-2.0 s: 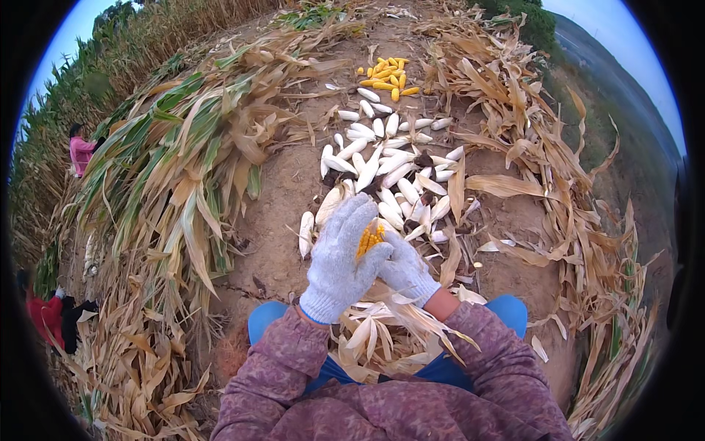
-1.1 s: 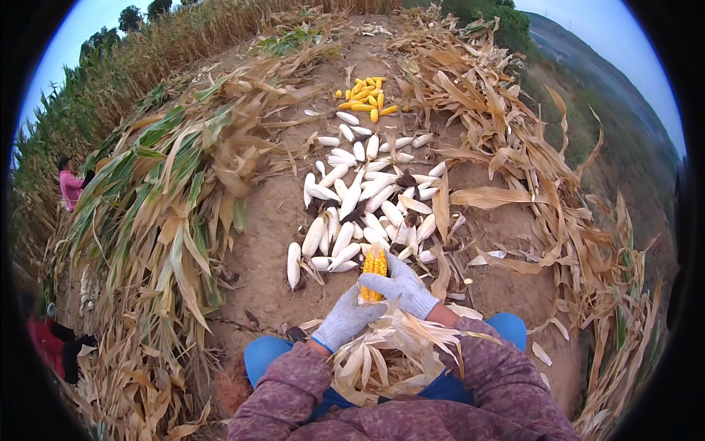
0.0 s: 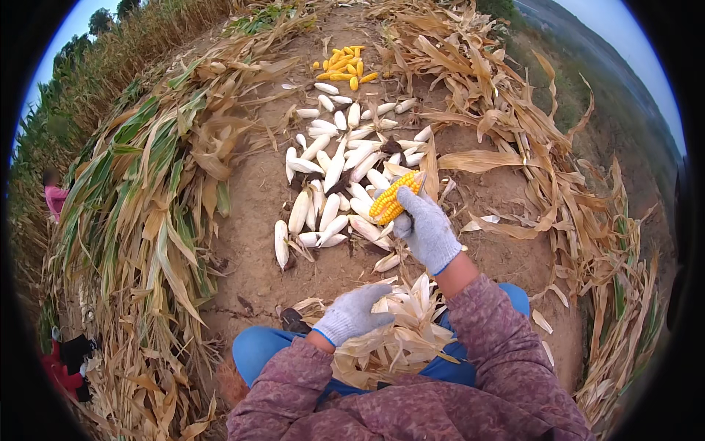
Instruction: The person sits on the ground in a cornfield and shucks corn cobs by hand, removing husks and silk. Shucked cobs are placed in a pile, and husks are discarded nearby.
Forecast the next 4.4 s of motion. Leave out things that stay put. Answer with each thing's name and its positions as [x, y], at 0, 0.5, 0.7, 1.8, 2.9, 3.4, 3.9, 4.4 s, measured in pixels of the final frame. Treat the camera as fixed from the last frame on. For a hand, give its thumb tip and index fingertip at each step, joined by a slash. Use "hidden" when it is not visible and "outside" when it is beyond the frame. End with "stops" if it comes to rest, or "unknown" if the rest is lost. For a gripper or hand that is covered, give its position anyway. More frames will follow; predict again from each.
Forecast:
small yellow corn cob: [397, 197] [354, 311] [359, 323] hidden hidden hidden hidden hidden
plump yellow corn ear with white husk: [388, 262] [388, 262] [388, 262] [388, 265] [379, 280] [297, 208] [308, 232] [327, 246]
thin metal husking pin: hidden hidden hidden hidden hidden hidden [316, 252] [339, 246]
bunch of pale corn husks: [405, 309] [421, 294] [421, 294] hidden hidden hidden hidden hidden
left hand: [388, 312]/[384, 283] [287, 243]/[286, 232] [269, 236]/[273, 228] [235, 244]/[249, 231] [287, 241]/[295, 232] [287, 223]/[289, 216] [290, 233]/[303, 224] [315, 245]/[325, 237]
right hand: [403, 188]/[392, 186] [348, 297]/[351, 313] [357, 303]/[357, 317] [386, 269]/[383, 268] [383, 269]/[381, 271] [297, 236]/[306, 222] [328, 250]/[330, 245] [352, 247]/[348, 240]

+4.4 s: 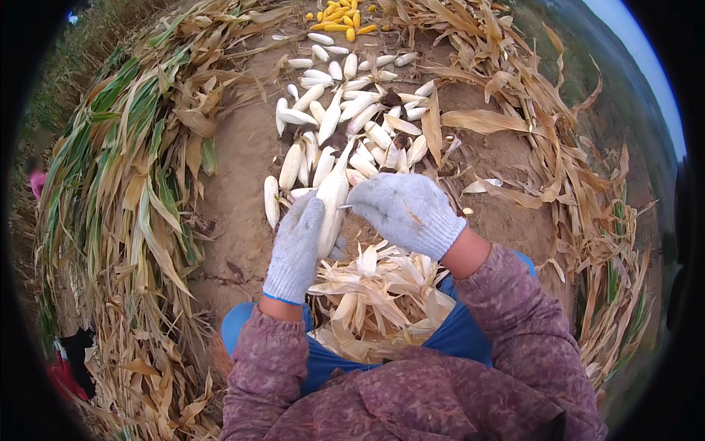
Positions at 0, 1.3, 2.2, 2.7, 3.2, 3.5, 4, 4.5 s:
plump yellow corn ear with white husk: [332, 206] [343, 224] [355, 238] [316, 201] [330, 215] stops
thin metal husking pin: [346, 206] [392, 150] hidden hidden hidden hidden hidden [358, 224]
left hand: [317, 205]/[327, 195] [326, 225]/[353, 221] [330, 228]/[362, 231] [289, 198]/[313, 177] [299, 184]/[308, 172] [294, 184]/[306, 174] [300, 191]/[306, 178] [293, 188]/[302, 173]
right hand: [362, 208]/[357, 199] [409, 156]/[411, 153] [392, 167]/[396, 161] [349, 215]/[341, 213] [348, 251]/[362, 219] [348, 252]/[362, 218] [348, 255]/[362, 219] [347, 240]/[356, 209]

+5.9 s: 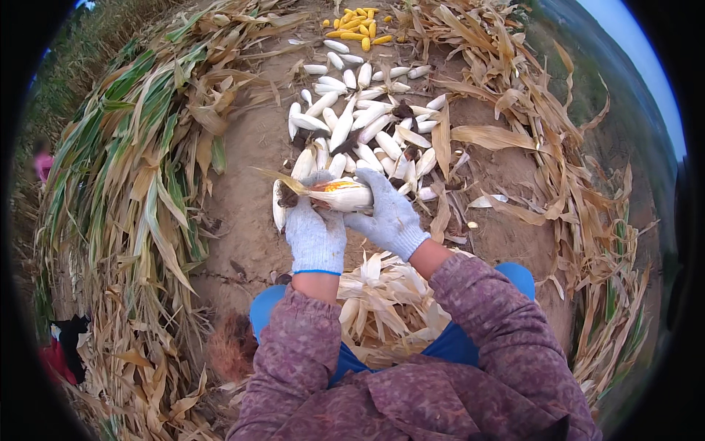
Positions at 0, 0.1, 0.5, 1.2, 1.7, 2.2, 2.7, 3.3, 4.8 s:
plump yellow corn ear with white husk: [342, 195] [335, 192] [370, 182] [405, 163] [400, 180] [369, 236] [350, 221] [354, 206] [411, 163]
bunch of white corn husks: hidden hidden [418, 169] [364, 187] [370, 243] [392, 301] [401, 278] hidden [404, 220]
tuft of reddish-brown corn silk: [289, 195] [280, 197] [328, 189] [309, 198] [227, 208] [345, 226] [313, 211] [330, 206] [308, 216]
left hand: [297, 183]/[309, 176] [290, 184]/[301, 173] [304, 180]/[321, 172] [278, 185]/[294, 175] [206, 200]/[217, 191] [339, 206]/[341, 196] [306, 192]/[322, 192] [309, 188]/[329, 184] [297, 185]/[299, 185]
right hand: [347, 217]/[363, 174] [345, 214]/[368, 169] [373, 175]/[358, 195] [399, 153]/[400, 161] [386, 186]/[391, 182] [364, 258]/[368, 230] [363, 243]/[363, 203] [352, 231]/[360, 189] [417, 158]/[402, 153]

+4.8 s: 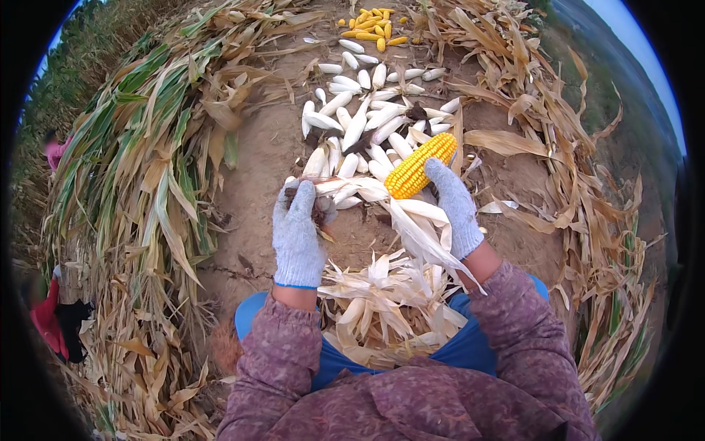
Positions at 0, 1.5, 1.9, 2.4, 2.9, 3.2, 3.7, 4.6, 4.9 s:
plump yellow corn ear with white husk: [421, 165] [455, 132] [436, 143] [369, 186] [370, 195] [375, 191] [383, 195] [398, 197] [369, 273]
bunch of white corn husks: [412, 223] [421, 208] [392, 231] [253, 357] [448, 358] [409, 321] [388, 346] [369, 379] [369, 379]
tuft of reddish-brown corn silk: [316, 215] [235, 348] [235, 348] hidden hidden hidden hidden hidden hidden
left hand: [306, 184]/[309, 184] [218, 335]/[204, 333] [182, 342]/[178, 343] [189, 266]/[197, 227] [393, 230]/[375, 192] [387, 231]/[379, 215] [389, 239]/[381, 218] [356, 207]/[344, 191] [305, 190]/[306, 176]
right hand: [427, 160]/[412, 155] [461, 133]/[446, 134] [443, 142]/[430, 136] [362, 201]/[362, 173] [368, 207]/[362, 188] [368, 194]/[368, 181] [371, 190]/[370, 185] [400, 183]/[394, 192] [365, 260]/[371, 277]

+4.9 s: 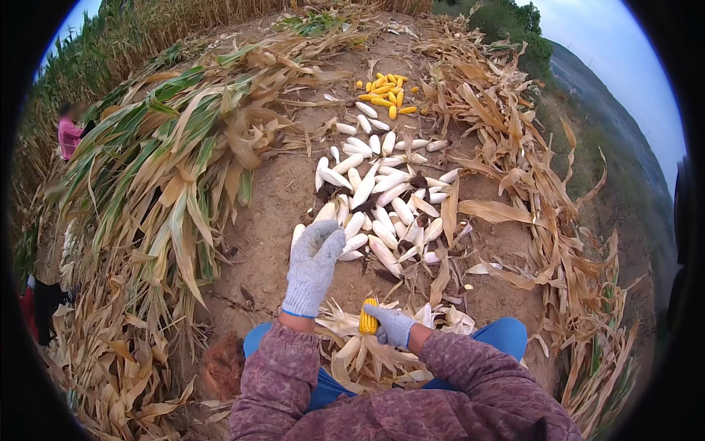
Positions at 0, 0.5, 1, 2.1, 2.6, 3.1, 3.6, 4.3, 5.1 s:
large corn ear with pinkish husk and dark silk: [384, 255] [384, 255] [384, 256] [380, 269] [363, 256] [380, 283] [357, 261] [378, 292] [374, 256]
thin metal husking pin: hidden hidden hidden hidden [388, 256] [416, 241] [410, 257] [416, 243] hidden
left hand: [338, 235]/[337, 225] [295, 225]/[298, 217] [307, 237]/[308, 229] [367, 286]/[368, 245] [370, 255]/[368, 245] [382, 287]/[385, 273] [351, 257]/[366, 259] [380, 299]/[391, 290] [363, 250]/[359, 227]
right hand: [366, 305]/[370, 320] [409, 126]/[399, 127] [394, 278]/[398, 276] [400, 251]/[401, 242] [403, 260]/[398, 253] [426, 250]/[422, 245] [423, 260]/[422, 254] [429, 245]/[429, 241] [377, 300]/[374, 274]

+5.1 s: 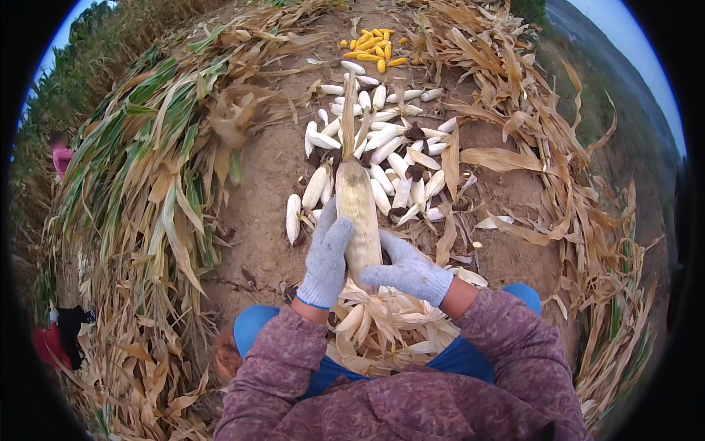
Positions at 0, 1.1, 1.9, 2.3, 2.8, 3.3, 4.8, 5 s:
large corn ear with pinkish husk and dark silk: [358, 223] [354, 229] [368, 267] [346, 231] [344, 243] stops
left hand: [340, 218]/[338, 192] [338, 208]/[344, 200] [352, 244]/[379, 244] [327, 211]/[343, 193] [307, 195]/[321, 198] [297, 192]/[314, 194] [293, 198]/[319, 192] [296, 199]/[321, 194]
right hand: [362, 274]/[362, 242] [380, 244]/[380, 230] [439, 174]/[438, 176] [363, 272]/[356, 262] [364, 293]/[379, 268] [365, 288]/[379, 262] [363, 281]/[373, 255] [362, 282]/[372, 255]

